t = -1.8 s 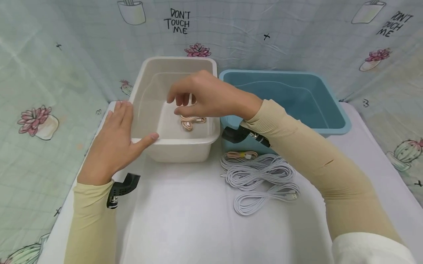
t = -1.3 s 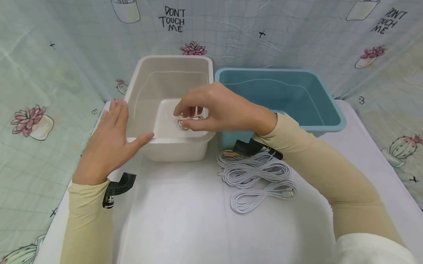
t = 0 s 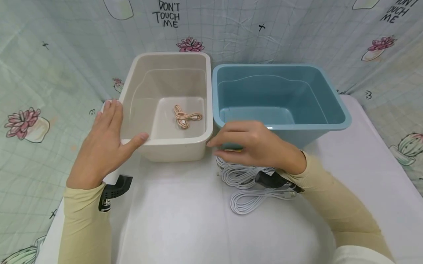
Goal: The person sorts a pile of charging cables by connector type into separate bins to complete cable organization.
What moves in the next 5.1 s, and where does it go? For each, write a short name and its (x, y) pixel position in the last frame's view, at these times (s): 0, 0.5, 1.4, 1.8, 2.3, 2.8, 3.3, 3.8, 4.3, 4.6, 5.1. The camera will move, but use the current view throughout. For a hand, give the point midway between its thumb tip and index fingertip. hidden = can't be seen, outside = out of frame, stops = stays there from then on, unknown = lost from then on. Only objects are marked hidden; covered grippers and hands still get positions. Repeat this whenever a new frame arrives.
right hand: (212, 152) (220, 156) (225, 155) (226, 154) (229, 153) (229, 153) (229, 154) (229, 155) (229, 157) stops

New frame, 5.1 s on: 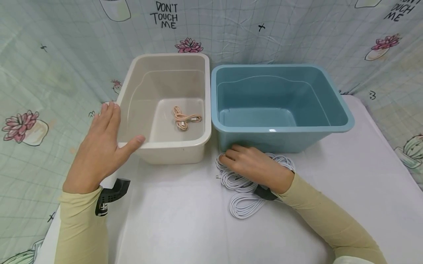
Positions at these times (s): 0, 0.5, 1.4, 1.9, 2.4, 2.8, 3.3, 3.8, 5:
small pink cable with yellow tie: hidden hidden hidden (218, 169) (218, 176) (217, 175) (216, 168) (208, 160) (193, 130)
right hand: (225, 160) (221, 164) (218, 167) (218, 169) (213, 178) (212, 177) (213, 170) (205, 161) (189, 130)

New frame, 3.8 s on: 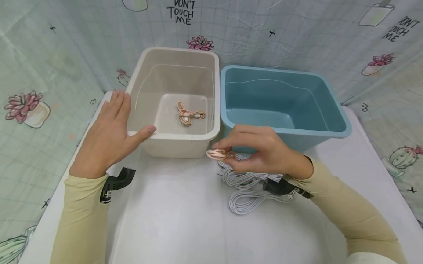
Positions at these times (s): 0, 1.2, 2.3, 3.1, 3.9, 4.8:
small pink cable with yellow tie: (223, 155) (213, 124) (190, 86) (178, 73) (173, 68) (167, 78)
right hand: (221, 155) (208, 125) (184, 85) (173, 71) (169, 66) (164, 78)

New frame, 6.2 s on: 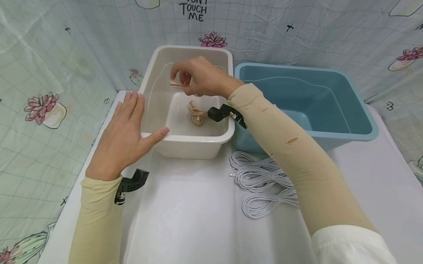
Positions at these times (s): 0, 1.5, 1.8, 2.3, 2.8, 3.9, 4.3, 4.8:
small pink cable with yellow tie: (180, 85) (182, 132) stops
right hand: (178, 85) (183, 88) (193, 94) (209, 109) (227, 134) (253, 168) (257, 170) (262, 169)

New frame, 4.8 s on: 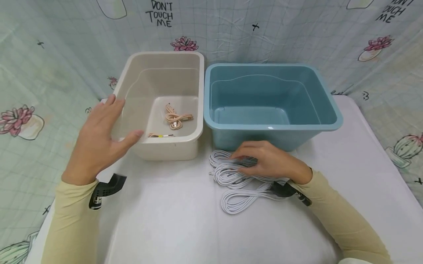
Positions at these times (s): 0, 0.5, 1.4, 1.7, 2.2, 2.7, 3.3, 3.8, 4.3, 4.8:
coiled white charging cable: (243, 175) (243, 175) (243, 175) (247, 175) (247, 175) (247, 173) (248, 174) (249, 172) (245, 164) (248, 156)
left hand: (133, 116) (181, 116) (223, 117) stops
right hand: (233, 166) (237, 167) (240, 172) (239, 172) (238, 172) (240, 171) (240, 174) (240, 173) (241, 165) (246, 150)

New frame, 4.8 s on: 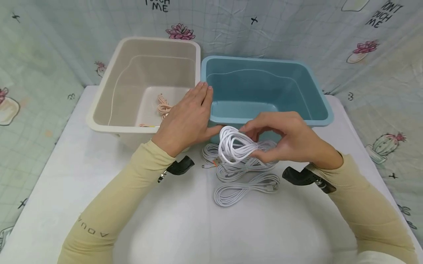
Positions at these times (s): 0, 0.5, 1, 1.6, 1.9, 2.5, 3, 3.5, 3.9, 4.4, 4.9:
coiled white charging cable: (254, 148) (257, 133) (260, 109) (261, 82) (259, 72) (252, 74) (248, 79) (249, 85) (251, 85) (239, 106) (239, 106)
right hand: (246, 144) (250, 130) (256, 107) (255, 78) (253, 68) (244, 68) (240, 75) (242, 82) (243, 82) (243, 79) (241, 79)

